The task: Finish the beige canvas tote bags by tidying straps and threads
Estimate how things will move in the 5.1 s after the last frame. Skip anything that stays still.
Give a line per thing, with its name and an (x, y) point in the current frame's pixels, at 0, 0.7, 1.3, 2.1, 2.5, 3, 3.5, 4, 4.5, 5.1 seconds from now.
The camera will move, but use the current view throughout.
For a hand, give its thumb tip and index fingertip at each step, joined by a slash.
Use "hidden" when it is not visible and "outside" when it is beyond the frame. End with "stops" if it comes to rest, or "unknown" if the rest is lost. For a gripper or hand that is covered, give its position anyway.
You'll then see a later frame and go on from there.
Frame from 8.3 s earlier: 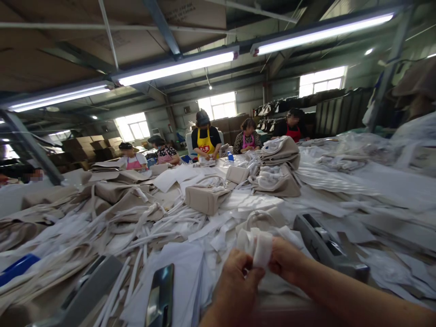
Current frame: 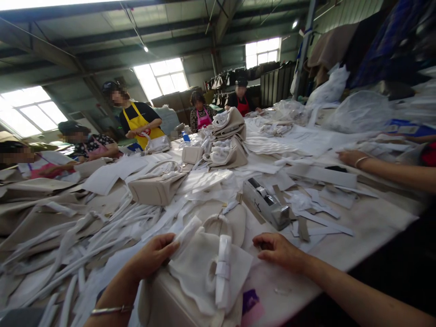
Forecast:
beige tote bag with white-wrapped handles: (196, 275) (196, 275) (196, 279) (195, 284) (195, 283) (195, 280) (194, 281) (197, 294) (194, 303) (196, 292)
white fabric strip: hidden hidden hidden hidden hidden (276, 245) (284, 286) (284, 286) (284, 286) hidden
left hand: (182, 244)/(179, 254) (182, 246)/(177, 254) (180, 246)/(179, 254) (180, 246)/(179, 254) (180, 247)/(178, 255) (181, 246)/(177, 255) (181, 247)/(178, 255) (177, 249)/(173, 258) (174, 244)/(176, 231) (173, 247)/(172, 227)
right hand: (260, 256)/(252, 245) (262, 254)/(262, 253) (264, 256)/(263, 255) (265, 255)/(260, 257) (262, 241)/(258, 243) (268, 207)/(266, 211) (281, 254)/(279, 255) (237, 238)/(239, 248) unknown

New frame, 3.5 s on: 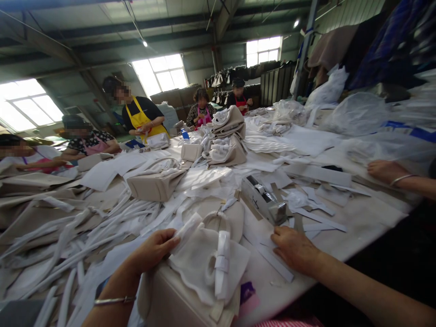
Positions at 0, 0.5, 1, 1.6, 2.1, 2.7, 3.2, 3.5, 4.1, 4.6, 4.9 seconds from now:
beige tote bag with white-wrapped handles: (193, 272) (197, 284) (193, 293) (196, 283) (192, 282) (189, 290) (183, 295) stops
beige fabric strip: hidden (228, 226) hidden hidden (177, 258) (187, 268) (184, 269) (185, 273) (175, 263) (171, 260) (176, 248)
left hand: (181, 241)/(178, 248) (177, 242)/(173, 251) (174, 237)/(176, 226) (173, 240)/(172, 222) (172, 248)/(161, 223) (178, 260)/(171, 250) (172, 264)/(173, 254) (173, 262)/(174, 259) (173, 266)/(169, 262) (172, 262)/(172, 256) (173, 263)/(173, 258)
right hand: (277, 248)/(276, 249) (236, 232)/(238, 241) unknown

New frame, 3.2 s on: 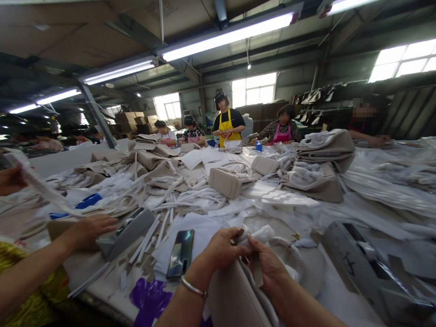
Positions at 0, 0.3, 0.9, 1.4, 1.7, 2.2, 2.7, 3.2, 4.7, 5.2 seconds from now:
beige fabric strip: (257, 265) (258, 268) (247, 253) (246, 249) (252, 242) (247, 237) (244, 234) (246, 238) (249, 241) (250, 243)
left hand: (248, 253)/(247, 244) (251, 252)/(248, 250) (248, 254)/(244, 249) (247, 251)/(245, 246) (247, 252)/(246, 248) (244, 246)/(242, 248) (243, 246)/(243, 249) (246, 250)/(247, 252) (252, 255)/(249, 256) (252, 258)/(247, 257)

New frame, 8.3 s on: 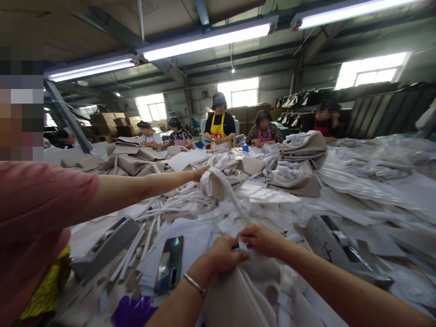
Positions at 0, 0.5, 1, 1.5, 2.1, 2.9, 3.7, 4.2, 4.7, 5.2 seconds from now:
beige tote bag with white-wrapped handles: (249, 288) (248, 289) (248, 290) (247, 294) (246, 294) (246, 297) (248, 296) (245, 296) (246, 292) (264, 271)
beige fabric strip: (242, 243) (243, 246) (243, 244) (241, 248) (241, 247) (241, 247) (242, 252) (241, 251) (243, 249) (246, 244)
left hand: (245, 258)/(243, 258) (246, 257)/(242, 257) (246, 258)/(244, 256) (249, 259)/(243, 258) (245, 258)/(242, 258) (245, 258)/(244, 261) (244, 258)/(242, 261) (240, 256)/(241, 259) (240, 254)/(245, 255) (249, 248)/(248, 250)
right hand: (243, 242)/(243, 250) (244, 241)/(240, 245) (243, 241)/(246, 249) (244, 245)/(248, 249) (243, 244)/(246, 251) (244, 246)/(247, 253) (246, 261)/(245, 259) (247, 259)/(244, 257) (258, 258)/(249, 244) (377, 251)/(377, 262)

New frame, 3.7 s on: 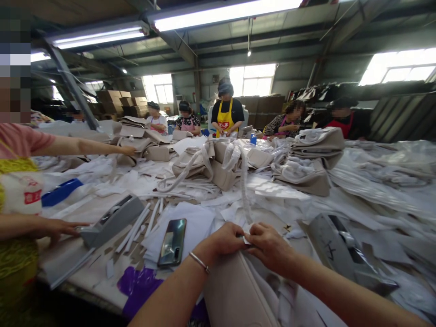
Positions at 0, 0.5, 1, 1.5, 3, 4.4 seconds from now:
beige tote bag with white-wrapped handles: (249, 282) (247, 281) (248, 278) (267, 261) (254, 275) (246, 276)
beige fabric strip: (246, 241) (245, 240) (248, 238) (251, 233) (245, 234) (244, 233)
left hand: (247, 246)/(245, 248) (244, 244)/(245, 247) (245, 242)/(248, 243) (254, 237)/(252, 239) (242, 237)/(243, 241) (240, 238)/(243, 236)
right hand: (249, 250)/(248, 247) (250, 247)/(247, 245) (264, 248)/(255, 234) (388, 256)/(385, 267) (294, 250)/(295, 257) (242, 238)/(250, 247)

